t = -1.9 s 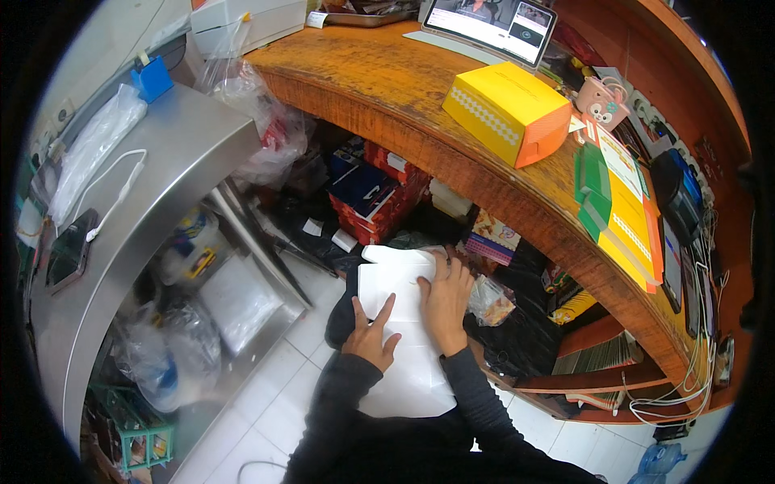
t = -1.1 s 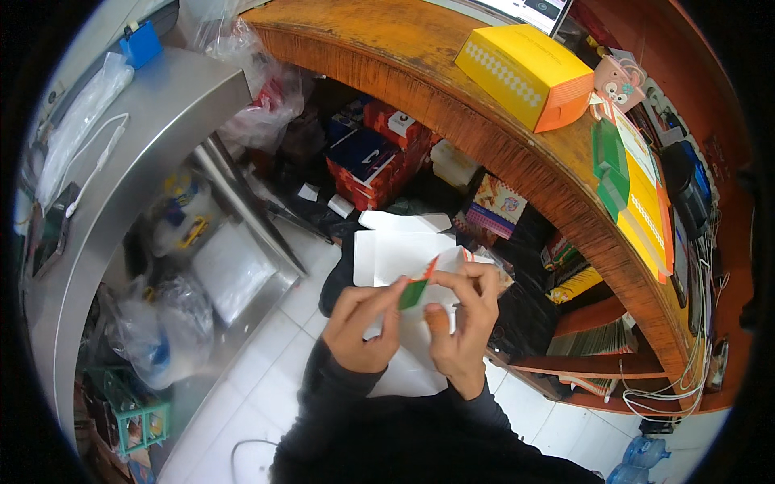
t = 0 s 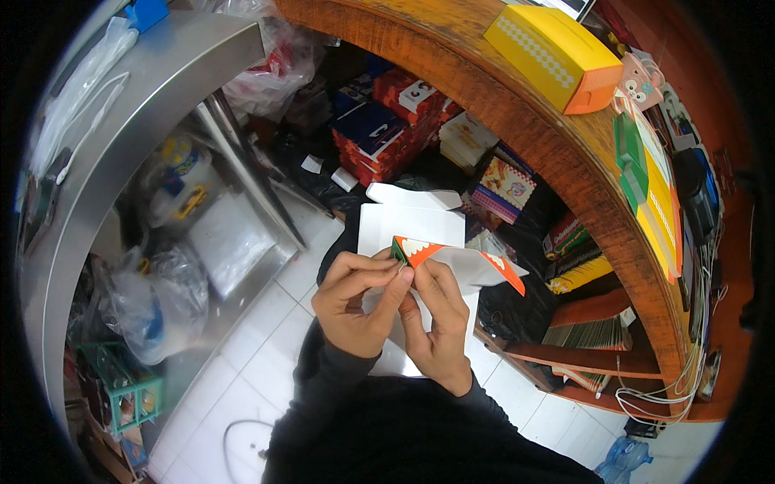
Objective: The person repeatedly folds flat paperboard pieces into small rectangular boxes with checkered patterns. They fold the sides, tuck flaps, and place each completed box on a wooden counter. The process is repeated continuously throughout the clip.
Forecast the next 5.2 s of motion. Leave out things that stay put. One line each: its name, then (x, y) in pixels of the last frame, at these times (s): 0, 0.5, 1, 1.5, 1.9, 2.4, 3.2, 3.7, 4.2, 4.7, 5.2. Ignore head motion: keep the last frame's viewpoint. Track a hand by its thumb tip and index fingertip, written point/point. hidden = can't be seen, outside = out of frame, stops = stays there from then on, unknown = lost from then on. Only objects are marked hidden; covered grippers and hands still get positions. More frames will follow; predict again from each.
printed paperboard food box: (436, 276) (418, 287) (397, 292) (382, 282) (373, 268) (427, 254) (447, 298) (499, 249) (482, 313) (490, 338) (370, 323)
left hand: (407, 280)/(402, 262) (381, 265)/(373, 254) (400, 303)/(393, 279) (399, 301)/(392, 277) (400, 293)/(385, 264) (419, 309)/(389, 240) (368, 282)/(367, 259) (401, 300)/(388, 271) (405, 313)/(392, 298) (414, 330)/(399, 310) (333, 290)/(314, 267)
right hand: (404, 295)/(408, 254) (446, 296)/(481, 243) (433, 302)/(425, 290) (417, 331)/(427, 320) (404, 312)/(407, 295) (460, 284)/(472, 245) (480, 279)/(499, 244) (442, 298)/(455, 261) (430, 308)/(449, 275) (412, 315)/(429, 277) (474, 260)/(493, 237)

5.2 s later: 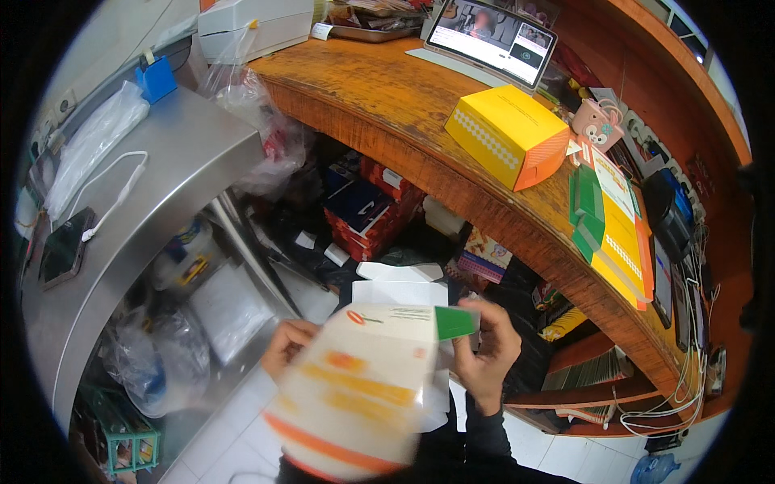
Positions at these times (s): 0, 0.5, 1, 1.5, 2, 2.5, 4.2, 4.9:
printed paperboard food box: (363, 381) (310, 348) (311, 350) (315, 381) (353, 331) (395, 385) (452, 355) (390, 358)
left hand: (331, 355)/(314, 337) (379, 362)/(353, 318) (380, 365)/(347, 329) (371, 353)/(340, 321) (326, 323)/(373, 318) (392, 382)/(400, 364) (400, 382)/(389, 372) (355, 346)/(333, 339)
right hand: (449, 324)/(463, 303) (412, 354)/(399, 340) (400, 366)/(399, 353) (391, 373)/(379, 349) (429, 333)/(422, 314) (409, 366)/(406, 357) (410, 374)/(415, 346) (420, 363)/(419, 347)

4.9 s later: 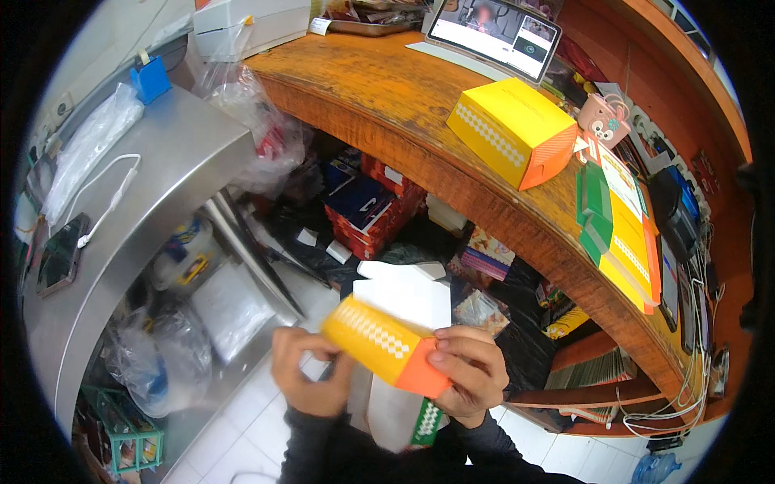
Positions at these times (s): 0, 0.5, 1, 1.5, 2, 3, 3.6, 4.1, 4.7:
printed paperboard food box: (390, 363) (383, 377) (362, 349) (346, 327) (401, 375) (515, 119) stops
printed paperboard food box: (406, 300) (406, 300) (406, 300) (406, 300) (406, 300) (406, 300) (399, 343) stops
left hand: (354, 350)/(332, 344) (364, 362)/(351, 357) (381, 377)/(370, 373) (368, 360)/(361, 343) (374, 358)/(318, 304) (359, 339)/(317, 291) (371, 339)/(331, 291) stops
right hand: (421, 367)/(420, 353) (414, 358)/(410, 345) (395, 391)/(397, 376) (384, 383)/(370, 368) (452, 406)/(407, 332) (502, 145)/(541, 109) (411, 290)/(432, 258) (436, 280)/(433, 273) (437, 284)/(436, 273)

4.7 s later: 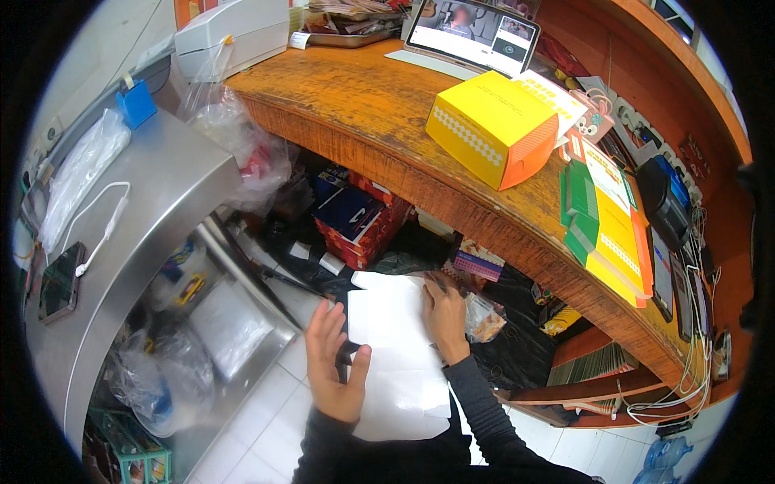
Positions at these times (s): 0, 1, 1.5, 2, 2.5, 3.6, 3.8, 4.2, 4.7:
printed paperboard food box: (396, 353) (428, 356) (431, 357) (426, 365) (422, 362) (404, 341) (410, 347) stops
left hand: (366, 348)/(324, 304) (399, 366)/(408, 354) (399, 376)/(389, 369) (388, 385)/(375, 383) (384, 389)/(370, 386) (356, 381)/(342, 392) (360, 379)/(344, 392) (360, 378)/(347, 386) (356, 378)/(346, 377)
right hand: (429, 291)/(427, 280) (434, 344)/(432, 330) (417, 351)/(431, 332) (390, 383)/(398, 367) (382, 386)/(390, 371) (352, 387)/(361, 375) (360, 384)/(365, 368) (363, 383)/(368, 364) (358, 383)/(362, 374)

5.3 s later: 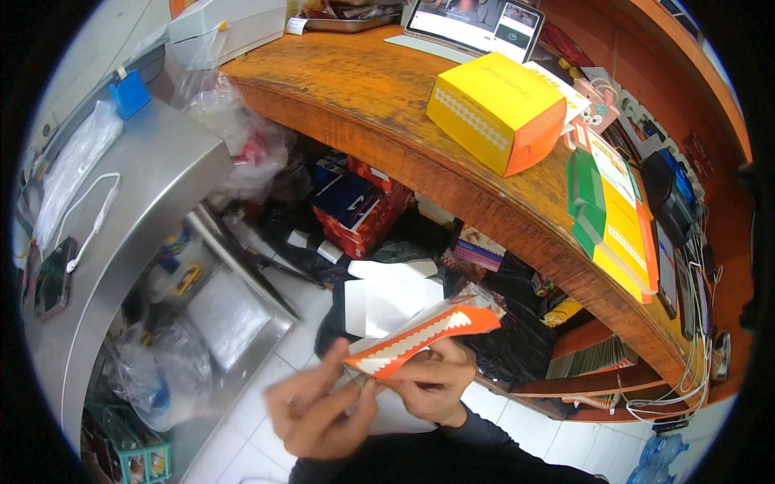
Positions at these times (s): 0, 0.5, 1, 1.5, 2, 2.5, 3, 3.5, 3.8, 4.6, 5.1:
printed paperboard food box: (418, 342) (411, 346) (408, 330) (418, 344) (407, 349) (394, 364) (418, 354) (407, 369) (388, 344) (370, 351) (356, 329)
left hand: (367, 380)/(355, 381) (366, 385)/(355, 381) (383, 395)/(382, 388) (373, 383)/(366, 379) (353, 377)/(340, 377) (342, 353)/(314, 320) (369, 375)/(364, 341) (338, 332)/(336, 334) (338, 314)/(321, 309) (390, 365)/(381, 337) (395, 357)/(381, 326)
right hand: (381, 375)/(379, 363) (371, 378)/(371, 360) (393, 361)/(403, 342) (378, 373)/(385, 353) (349, 387)/(357, 369) (352, 387)/(347, 355) (375, 389)/(369, 366) (422, 361)/(490, 293) (426, 357)/(448, 340) (434, 391)/(429, 375) (402, 361)/(400, 350)

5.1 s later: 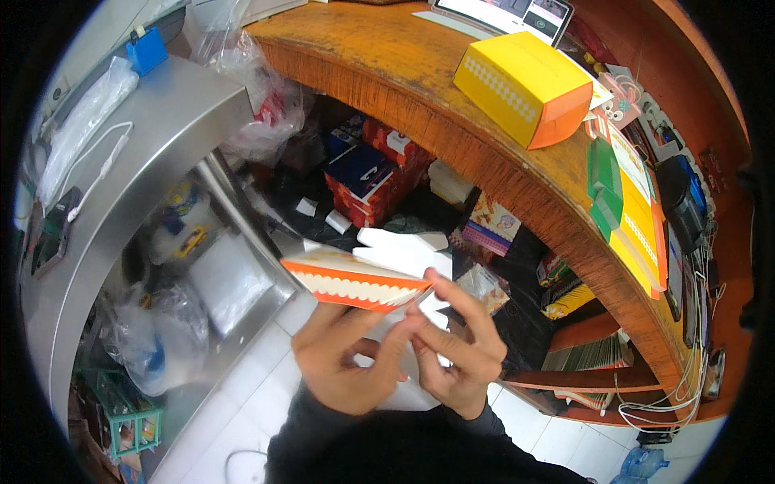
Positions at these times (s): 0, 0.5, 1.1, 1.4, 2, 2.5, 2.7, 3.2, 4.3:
printed paperboard food box: (366, 290) (438, 271) (429, 274) (456, 320) (527, 286) (507, 340) (462, 360) (328, 323) (317, 336)
left hand: (405, 323)/(393, 289) (409, 344)/(385, 275) (376, 356)/(394, 335) (373, 320)/(374, 295) (403, 330)/(394, 314) (409, 343)/(410, 326) (395, 326)/(382, 312) (350, 314)/(321, 277) (388, 333)/(373, 293)
right hand: (410, 329)/(410, 316) (457, 302)/(473, 277) (456, 299)/(484, 257) (415, 332)/(459, 284) (437, 324)/(458, 302) (405, 334)/(435, 303) (404, 329)/(442, 296) (452, 298)/(457, 278) (410, 355)/(422, 348)

